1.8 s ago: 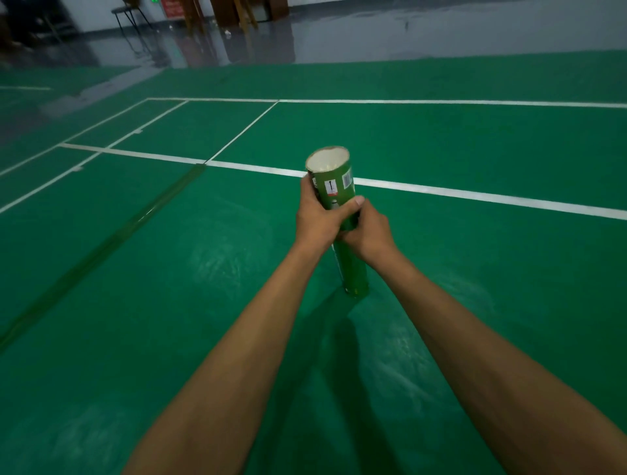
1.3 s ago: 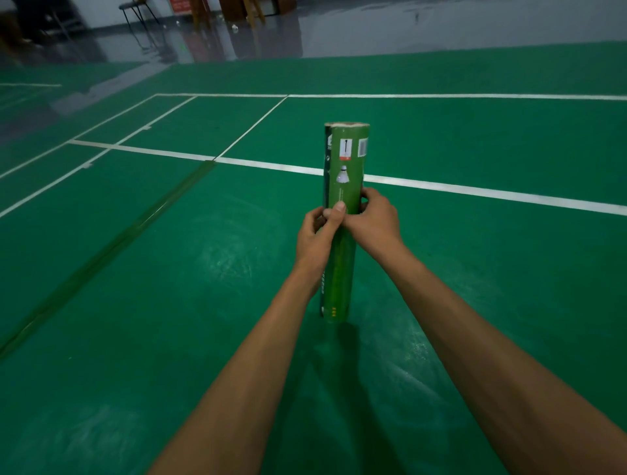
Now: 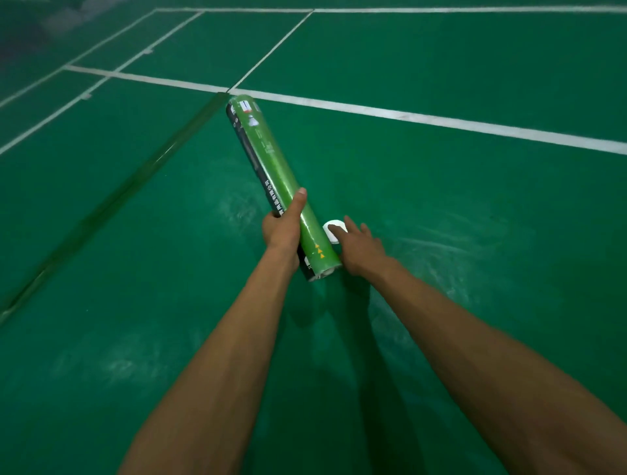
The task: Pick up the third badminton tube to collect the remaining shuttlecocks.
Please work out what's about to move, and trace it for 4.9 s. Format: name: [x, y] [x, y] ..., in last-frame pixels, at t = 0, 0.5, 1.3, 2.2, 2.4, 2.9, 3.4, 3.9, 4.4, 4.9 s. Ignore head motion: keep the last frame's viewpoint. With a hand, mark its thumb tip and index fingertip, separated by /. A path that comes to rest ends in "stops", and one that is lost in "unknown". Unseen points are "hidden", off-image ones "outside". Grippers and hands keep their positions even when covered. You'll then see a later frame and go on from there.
green and black shuttlecock tube: [282, 188] [250, 206] [239, 209] [317, 173] [306, 165] [335, 150] [325, 156] [344, 145] [361, 139] [367, 145]
white round tube lid: [335, 231] [332, 235] [344, 238] [433, 181] [433, 174] [511, 170] [487, 170] [590, 131] [493, 147] [497, 139]
left hand: [307, 193]/[295, 212] [291, 203]/[260, 216] [275, 184]/[260, 206] [379, 137]/[344, 176] [380, 130]/[329, 172] [407, 107]/[369, 148] [394, 114]/[362, 149] [414, 92]/[370, 136] [460, 82]/[425, 118] [445, 92]/[437, 119]
right hand: [340, 255]/[332, 225] [326, 261]/[328, 246] [335, 234]/[343, 243] [421, 189]/[418, 161] [420, 185]/[425, 166] [454, 176]/[463, 171] [432, 160]/[446, 175] [603, 77]/[555, 120] [480, 125]/[510, 71] [482, 117]/[526, 45]

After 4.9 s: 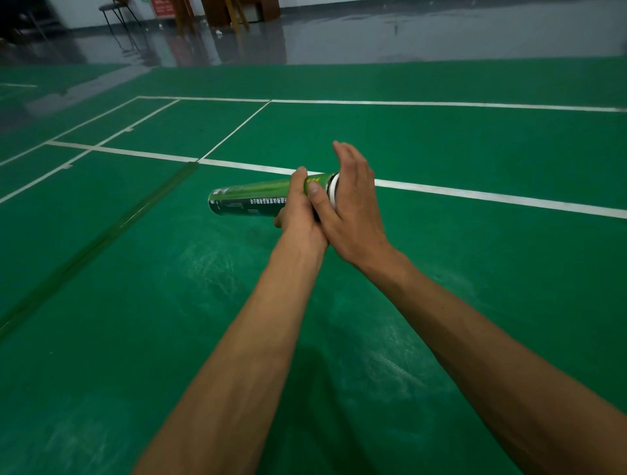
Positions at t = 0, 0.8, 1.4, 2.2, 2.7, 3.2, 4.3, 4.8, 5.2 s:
green and black shuttlecock tube: [274, 197] [277, 198] [276, 211] [270, 210] [270, 215] [271, 197] [266, 172] [298, 204] [346, 237]
white round tube lid: [334, 191] [345, 202] [343, 231] [342, 214] [340, 224] hidden [322, 210] hidden hidden
left hand: [307, 168]/[319, 181] [316, 164]/[304, 194] [318, 189]/[296, 217] [316, 187]/[291, 216] [321, 196]/[292, 221] [325, 194]/[297, 211] [308, 175]/[290, 184] [331, 260]/[289, 227] [327, 319]/[313, 252]
right hand: [315, 181]/[339, 147] [390, 150]/[359, 158] [390, 195]/[365, 203] [384, 181]/[358, 183] [371, 179]/[335, 193] [364, 171]/[325, 187] [318, 209]/[319, 186] [327, 219]/[335, 209] [354, 208]/[372, 209]

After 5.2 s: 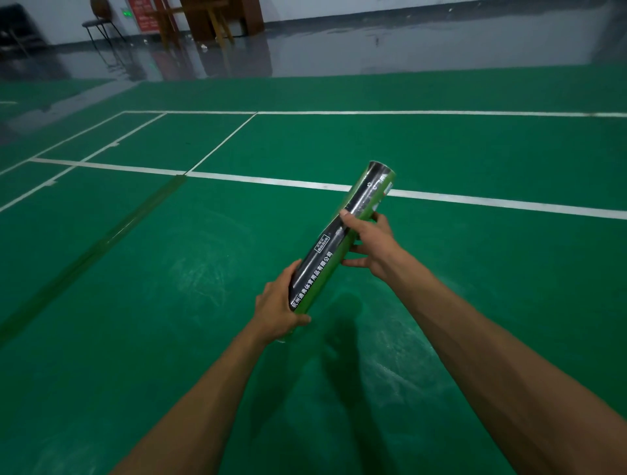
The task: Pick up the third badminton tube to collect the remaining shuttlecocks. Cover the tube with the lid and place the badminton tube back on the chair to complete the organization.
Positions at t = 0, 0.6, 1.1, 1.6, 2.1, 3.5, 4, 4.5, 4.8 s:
green and black shuttlecock tube: [333, 245] [333, 237] [324, 229] [337, 212] [387, 43] hidden hidden hidden hidden
left hand: [318, 326]/[302, 261] [306, 318]/[292, 251] [320, 240]/[311, 190] [348, 234]/[336, 174] [431, 9]/outside unknown
right hand: [339, 217]/[357, 217] [340, 212]/[361, 209] [311, 234]/[334, 207] [328, 238]/[344, 199] [371, 83]/[391, 44] unknown

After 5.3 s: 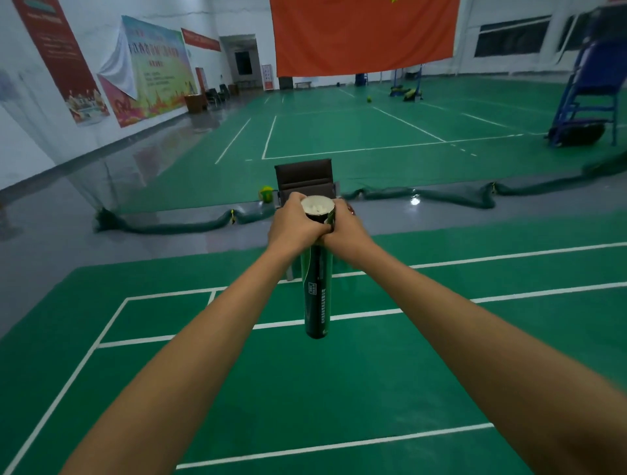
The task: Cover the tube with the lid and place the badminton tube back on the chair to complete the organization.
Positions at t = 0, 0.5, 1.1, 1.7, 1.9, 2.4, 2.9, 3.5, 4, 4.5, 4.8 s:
green and black shuttlecock tube: [317, 270] [311, 202] [305, 171] [302, 152] [302, 153] [295, 176] [294, 200] [291, 214] [290, 214] [295, 184] [301, 166]
white round tube lid: hidden hidden hidden [296, 226] [296, 226] [296, 226] [296, 226] hidden hidden [296, 172] [300, 150]
left hand: [332, 227]/[310, 203] [319, 172]/[305, 161] [308, 154]/[300, 148] [303, 140]/[297, 136] [303, 144]/[297, 139] [299, 171]/[292, 169] [297, 196]/[292, 195] [292, 208]/[286, 208] [292, 209]/[286, 209] [299, 174]/[293, 175] [303, 155]/[299, 154]
right hand: [312, 237]/[323, 208] [307, 179]/[312, 164] [303, 158]/[307, 150] [299, 144]/[302, 137] [299, 147]/[301, 141] [302, 174]/[301, 171] [298, 203]/[297, 203] [295, 223]/[294, 222] [291, 219]/[292, 217] [295, 171]/[294, 172] [301, 151]/[298, 150]

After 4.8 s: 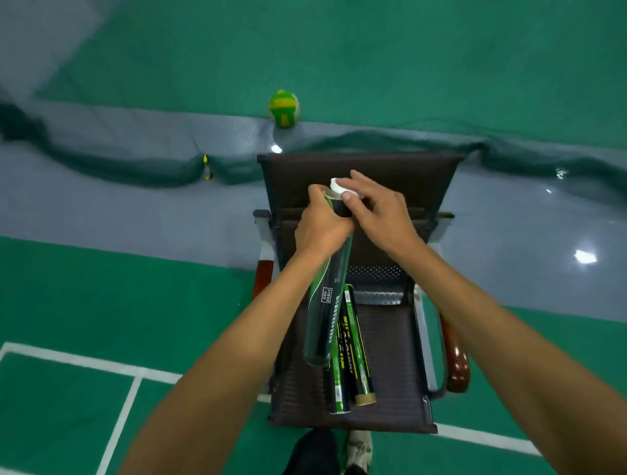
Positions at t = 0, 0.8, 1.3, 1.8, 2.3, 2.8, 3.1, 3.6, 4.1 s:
green and black shuttlecock tube: [328, 278] [365, 278] [414, 264] [405, 245] [385, 238] [387, 246] [402, 296] [390, 341] [375, 339]
white round tube lid: [344, 188] [468, 51] outside outside [377, 70] [402, 135] [390, 210] [379, 279] [367, 287]
left hand: [356, 211]/[335, 195] [492, 81]/[447, 28] outside [553, 70]/outside [423, 85]/[355, 84] [403, 203]/[380, 214] [403, 269]/[391, 273] [384, 325]/[384, 326] [376, 327]/[374, 330]
right hand: [346, 196]/[337, 180] [474, 81]/[444, 40] outside/[473, 59] outside/[464, 60] [359, 233]/[375, 210] [377, 209]/[388, 219] [389, 272]/[405, 274] [378, 323]/[394, 324] [373, 330]/[382, 327]

